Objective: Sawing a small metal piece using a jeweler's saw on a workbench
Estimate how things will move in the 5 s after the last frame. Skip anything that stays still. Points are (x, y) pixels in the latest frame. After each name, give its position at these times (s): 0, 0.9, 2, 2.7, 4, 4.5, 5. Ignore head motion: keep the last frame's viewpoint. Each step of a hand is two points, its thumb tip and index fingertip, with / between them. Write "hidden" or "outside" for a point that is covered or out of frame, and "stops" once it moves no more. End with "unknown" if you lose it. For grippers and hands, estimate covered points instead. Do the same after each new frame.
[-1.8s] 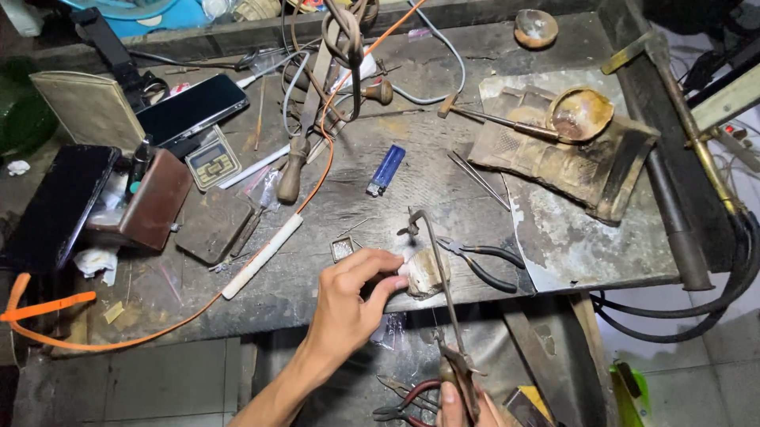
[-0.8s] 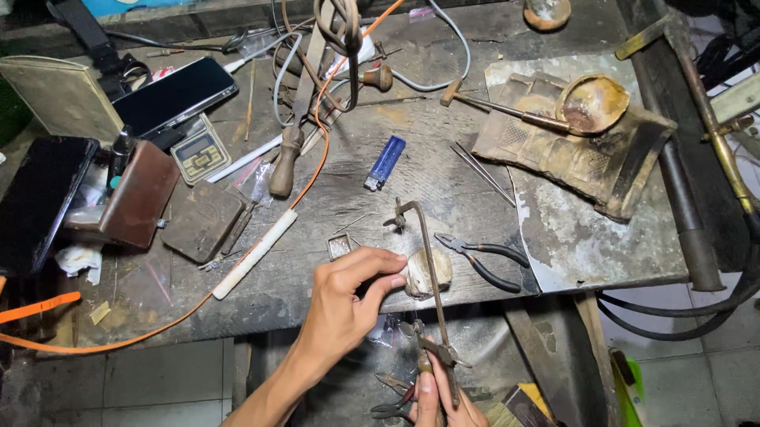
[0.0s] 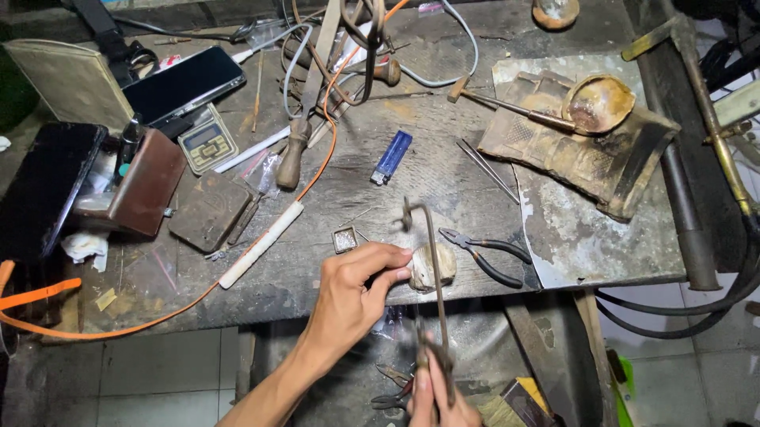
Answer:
jeweler's saw: (441, 304) (447, 292) (442, 329) (450, 325) (444, 312) (509, 320) (549, 310)
right hand: (424, 374)/(428, 343) (426, 357)/(432, 332) (422, 393)/(422, 361) (431, 388)/(426, 363) (424, 372)/(431, 340) (474, 372)/(459, 352) (489, 388)/(503, 347)

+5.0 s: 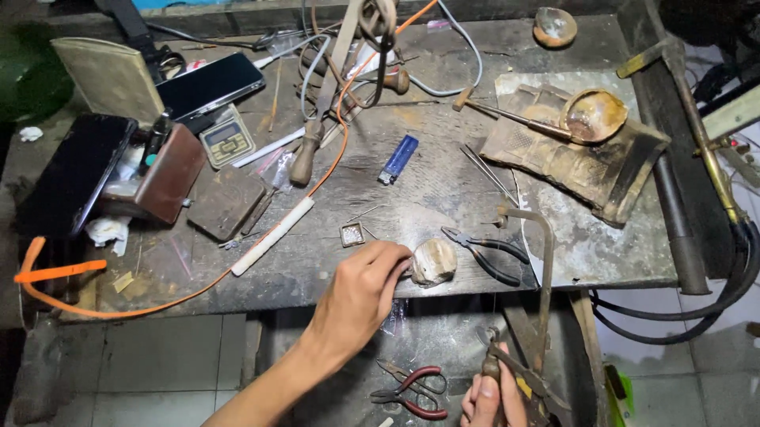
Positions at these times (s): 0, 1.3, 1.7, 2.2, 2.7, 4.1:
jeweler's saw: (545, 311) (459, 328) (440, 330) (512, 317) (478, 288) (465, 261)
small silver ring: (406, 268) (381, 269) (396, 265) (416, 261) (436, 257) (441, 262)
white wax candle stick: (273, 236) (376, 313) (354, 317) (272, 243) stops
left hand: (408, 264)/(411, 259) (368, 326)/(373, 315) (356, 304)/(365, 307) (383, 288)/(398, 265) (441, 261)/(439, 248) (434, 267)/(444, 249)
right hand: (486, 384)/(500, 346) (442, 401)/(447, 366) (437, 399)/(439, 365) (468, 386)/(482, 352) (475, 363)/(473, 340) (461, 330)/(463, 310)

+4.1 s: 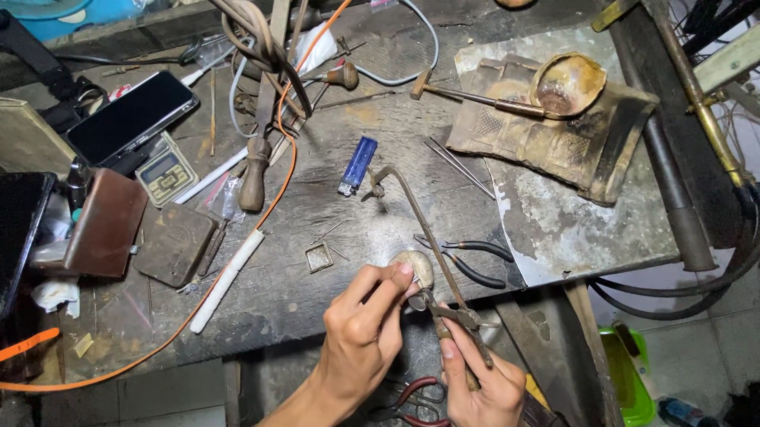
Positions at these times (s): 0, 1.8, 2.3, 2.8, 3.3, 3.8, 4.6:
jeweler's saw: (444, 267) (447, 292) (459, 318) (482, 298) (454, 334) (385, 317) (385, 318)
small silver ring: (411, 282) (411, 284) (411, 285) (403, 277) (394, 280) (409, 289) (408, 284)
left hand: (405, 286)/(412, 267) (401, 286)/(412, 270) (397, 288)/(410, 271) (399, 284)/(400, 271) (401, 290)/(395, 260) (413, 296)/(404, 278) (413, 293)/(404, 278)
right hand: (448, 344)/(447, 322) (458, 367)/(453, 344) (463, 384)/(457, 362) (476, 369)/(485, 352) (472, 374)/(489, 350) (461, 369)/(460, 340) (457, 369)/(449, 343)

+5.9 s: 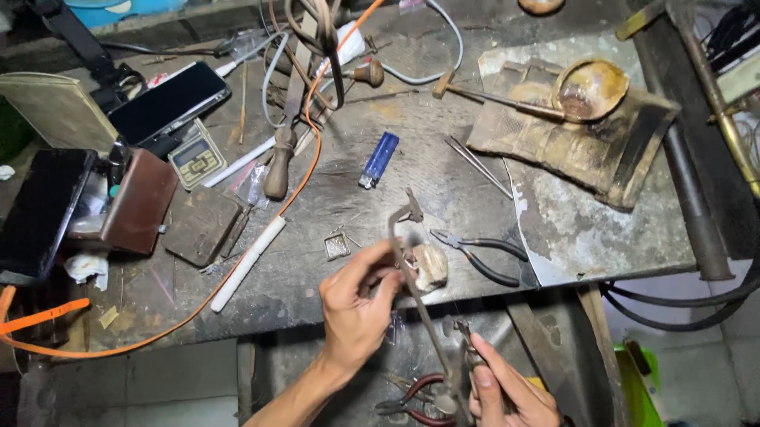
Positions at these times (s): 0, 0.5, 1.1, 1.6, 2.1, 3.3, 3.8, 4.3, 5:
jeweler's saw: (424, 313) (472, 297) (491, 289) (516, 275) (459, 263) (465, 292) (470, 313) (465, 282) (462, 300)
small silver ring: (410, 263) (404, 261) (405, 267) (418, 265) (428, 263) (429, 263) (432, 266) (430, 266) (423, 268)
left hand: (404, 268)/(400, 249) (411, 278)/(404, 247) (410, 283)/(405, 256) (426, 281)/(424, 268) (429, 271)/(426, 247) (427, 271)/(429, 253) (431, 271)/(433, 256) (427, 270)/(431, 256) (422, 270)/(425, 256)
right hand: (484, 363)/(482, 336) (497, 356)/(499, 325) (496, 354)/(506, 318) (474, 374)/(497, 320) (454, 340)/(458, 311) (440, 369)/(447, 352) (452, 390)/(447, 356) (451, 370)/(450, 346) (455, 384)/(453, 353)

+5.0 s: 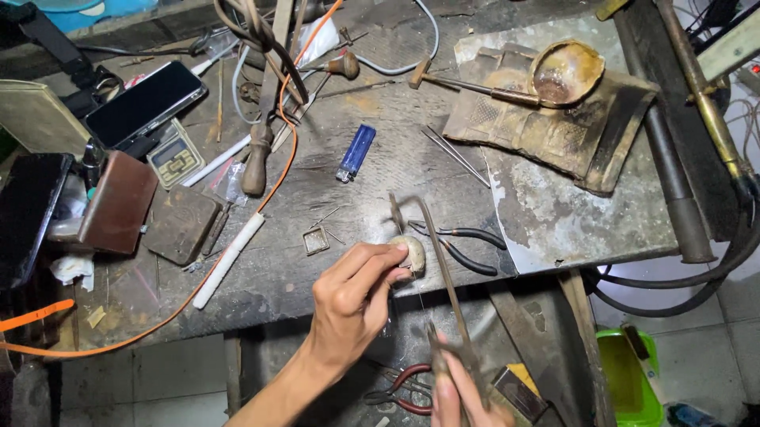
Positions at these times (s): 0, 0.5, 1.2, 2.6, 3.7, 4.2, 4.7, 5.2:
jeweler's saw: (452, 294) (446, 265) (542, 284) (535, 281) (450, 293) (478, 290) (509, 287) (477, 265)
small silver ring: (405, 263) (403, 257) (387, 261) (370, 277) (357, 271) (357, 271) (357, 271) (420, 257)
white wax candle stick: (229, 261) (229, 261) (229, 261) (229, 261) (259, 261) (329, 312) (228, 244) (228, 244)
left hand: (404, 266)/(407, 252) (405, 264)/(406, 250) (406, 270)/(377, 269) (374, 287)/(373, 266) (260, 283)/(249, 265) (320, 323)/(331, 308) (358, 289)/(351, 257) (419, 262)/(420, 248)
right hand: (445, 378)/(444, 347) (447, 360)/(442, 333) (508, 349)/(513, 316) (505, 341)/(511, 313) (456, 373)/(455, 340) unknown

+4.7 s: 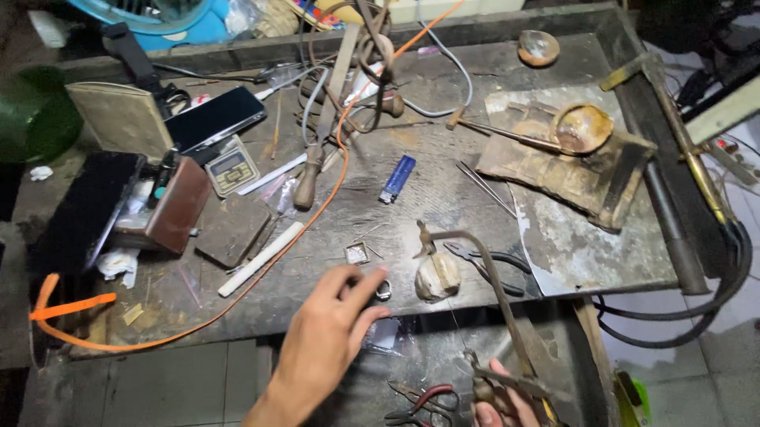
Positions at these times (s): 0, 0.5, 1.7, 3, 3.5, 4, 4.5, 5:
jeweler's saw: (511, 320) (483, 296) (476, 288) (483, 339) (484, 320) (477, 310) (482, 350) (485, 322)
small silver ring: (382, 289) (443, 278) stops
left hand: (382, 306)/(378, 276) (442, 283)/(443, 270) (436, 276)/(447, 262) (439, 280)/(444, 266) stops
right hand: (483, 405)/(496, 366) (465, 386)/(489, 339) (465, 372)/(460, 345) (457, 412)/(453, 389) (452, 401)/(453, 374) (450, 397)/(451, 368) (442, 410)/(443, 399) (457, 400)/(454, 371)

